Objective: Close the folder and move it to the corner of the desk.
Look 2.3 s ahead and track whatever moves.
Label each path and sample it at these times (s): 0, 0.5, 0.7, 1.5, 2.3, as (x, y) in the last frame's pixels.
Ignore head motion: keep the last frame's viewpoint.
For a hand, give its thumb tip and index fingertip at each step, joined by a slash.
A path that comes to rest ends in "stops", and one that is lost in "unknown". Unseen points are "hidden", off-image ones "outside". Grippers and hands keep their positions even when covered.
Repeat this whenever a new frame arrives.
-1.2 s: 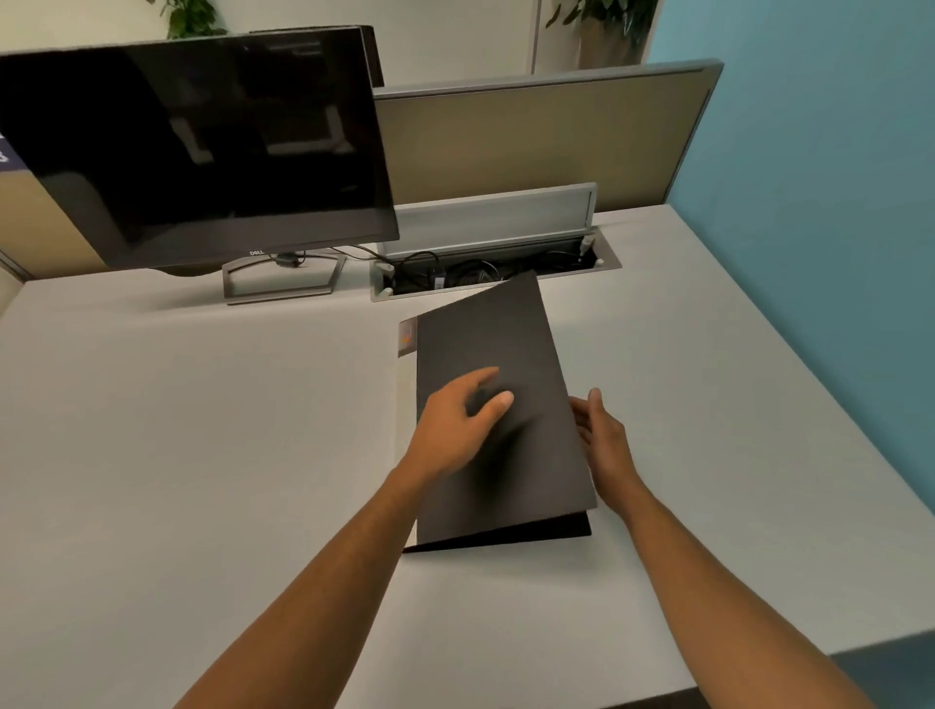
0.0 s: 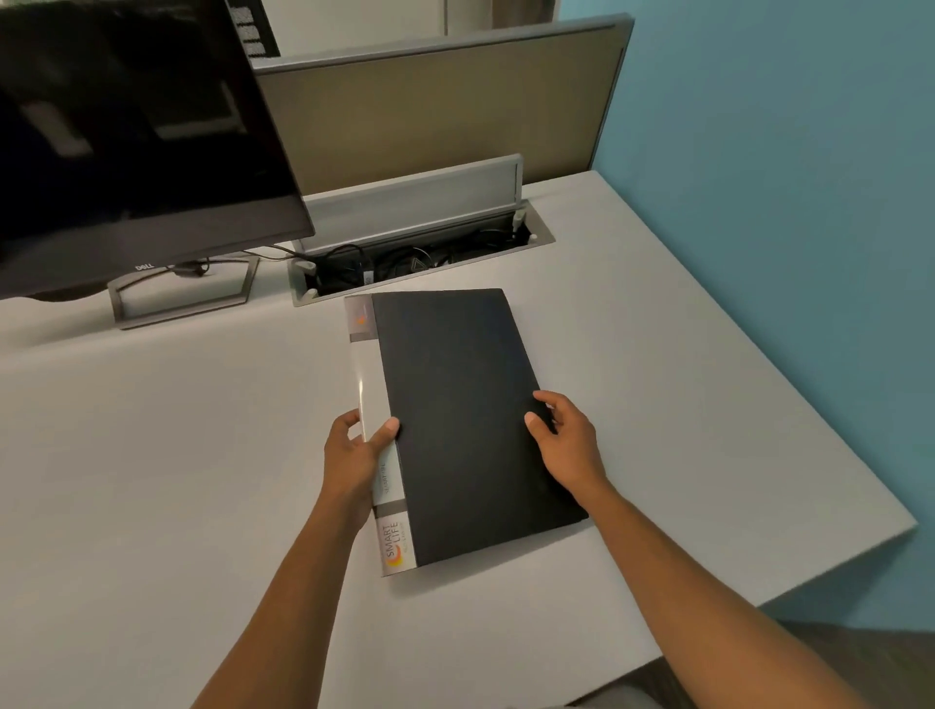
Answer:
black folder with white spine label: (460, 421) (561, 382) (608, 360) (652, 305) (664, 304)
left hand: (397, 418)/(369, 413) (496, 376)/(471, 376) (546, 354)/(524, 356) (600, 307)/(590, 320) (604, 311)/(584, 309)
right hand: (530, 413)/(535, 392) (632, 363)/(637, 345) (676, 343)/(677, 324) (716, 294)/(708, 286) (702, 300)/(695, 288)

